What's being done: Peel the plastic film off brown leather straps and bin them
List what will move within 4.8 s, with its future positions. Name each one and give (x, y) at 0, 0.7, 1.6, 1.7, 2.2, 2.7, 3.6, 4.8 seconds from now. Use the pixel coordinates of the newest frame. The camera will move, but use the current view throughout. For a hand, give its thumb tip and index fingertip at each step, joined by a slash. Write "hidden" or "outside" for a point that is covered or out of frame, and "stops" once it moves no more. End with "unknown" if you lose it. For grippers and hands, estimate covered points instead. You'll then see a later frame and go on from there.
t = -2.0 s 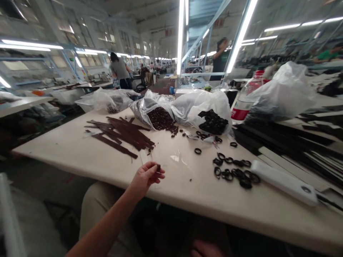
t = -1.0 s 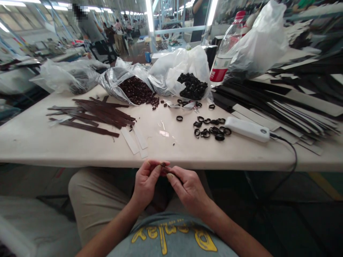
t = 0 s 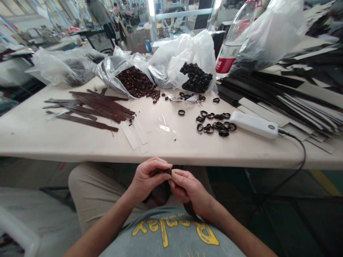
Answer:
brown leather strap: (180, 187) (172, 177) (169, 179) (169, 181) (163, 180) (164, 183) (160, 186) (148, 175)
small brown leather loop: (169, 171) (169, 175) (160, 175) (160, 177) (165, 180) (161, 181) (166, 187) (131, 167)
left hand: (170, 177)/(170, 171) (168, 179)/(167, 174) (159, 177)/(158, 174) (157, 178)/(157, 174) (163, 183)/(164, 176) (161, 184)/(162, 178) (165, 189)/(165, 183) (147, 178)/(155, 172)
right hand: (170, 174)/(173, 187) (170, 180)/(172, 187) (170, 188)/(168, 184) (171, 189)/(170, 187) (166, 184)/(170, 192) (168, 189)/(172, 194) (164, 190)/(165, 193) (169, 192)/(175, 197)

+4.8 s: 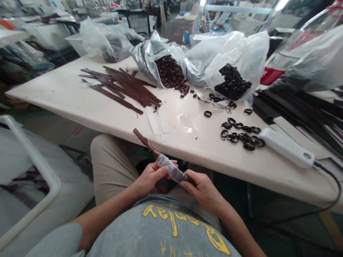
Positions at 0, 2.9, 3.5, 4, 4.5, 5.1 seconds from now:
translucent plastic film sleeve: (220, 104) hidden (302, 78) (281, 125) (222, 145) (225, 157)
right hand: (182, 183)/(187, 189) (223, 105)/(219, 106) (329, 54)/(291, 72) (326, 84)/(286, 86) (239, 125)/(214, 123) (235, 121)/(220, 119)

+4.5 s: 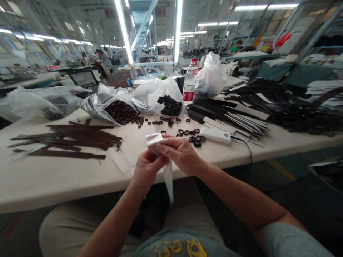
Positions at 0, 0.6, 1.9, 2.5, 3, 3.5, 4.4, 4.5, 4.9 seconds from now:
translucent plastic film sleeve: (163, 158) (173, 165) (158, 208) (110, 199) (115, 194) (118, 175) (86, 174) (94, 181) (104, 202)
brown leather strap: hidden hidden hidden hidden (95, 136) (98, 142) (138, 185) (143, 196) (126, 205)
left hand: (169, 153)/(166, 149) (185, 184)/(185, 182) (164, 244)/(165, 253) (113, 198)/(113, 196) (115, 192)/(121, 194) (116, 170)/(125, 164) (90, 167)/(90, 167) (101, 174)/(101, 174) (115, 195)/(118, 193)
right hand: (155, 146)/(146, 149) (160, 141)/(154, 143) (148, 184)/(148, 191) (129, 170)/(127, 172) (119, 144)/(121, 142) (126, 138)/(130, 139) unknown

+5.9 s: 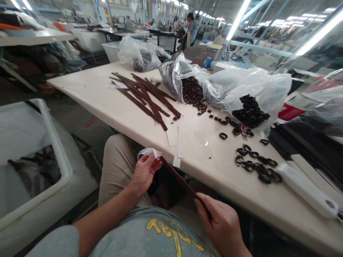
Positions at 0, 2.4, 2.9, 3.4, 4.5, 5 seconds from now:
translucent plastic film sleeve: (149, 153) (205, 202) (208, 204) (228, 208) (199, 198) hidden
brown leather strap: (181, 181) (222, 240) (208, 204) (228, 208) (192, 192) (197, 189)
left hand: (156, 153)/(155, 153) (215, 219)/(210, 220) (199, 231)/(184, 226) (194, 203)/(184, 211) (193, 185)/(185, 189) (198, 181)/(189, 187)

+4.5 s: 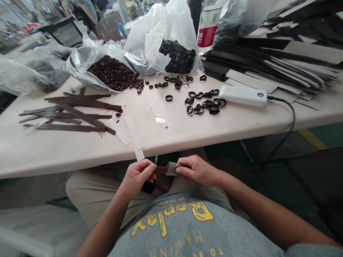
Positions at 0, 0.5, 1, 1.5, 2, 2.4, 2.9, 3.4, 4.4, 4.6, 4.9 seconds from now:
brown leather strap: (163, 170) (164, 165) (161, 161) (165, 159) (177, 145) (187, 139) (176, 136) (174, 143) (169, 146) (167, 148) (167, 148)
small brown leather loop: hidden hidden hidden hidden (153, 83) (158, 80) (168, 132) (171, 138) (164, 143) (169, 146) (157, 142)
left hand: (157, 165)/(155, 174) (160, 159)/(158, 169) (162, 156)/(158, 167) (161, 162)/(164, 163) (152, 89)/(153, 88) (162, 83)/(161, 83) (165, 129)/(164, 132) (170, 139)/(166, 137) (162, 145)/(159, 143) (167, 150)/(164, 146) (154, 145)/(152, 142)
right hand: (176, 170)/(181, 175) (160, 169)/(161, 163) (160, 163)/(165, 168) (166, 161)/(169, 167) (180, 146)/(181, 155) (188, 139)/(188, 148) (173, 135)/(175, 144) (173, 143)/(175, 150) (169, 149)/(173, 156) (166, 150)/(170, 156) (166, 157)/(171, 153)

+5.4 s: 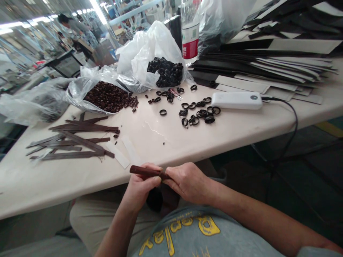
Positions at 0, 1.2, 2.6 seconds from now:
translucent plastic film sleeve: hidden (215, 213) (302, 77)
brown leather strap: (158, 174) (135, 156) (286, 102)
small brown leather loop: (162, 175) (110, 141) hidden
right hand: (163, 180)/(169, 181) (131, 173)/(141, 179) (261, 116)/(248, 133)

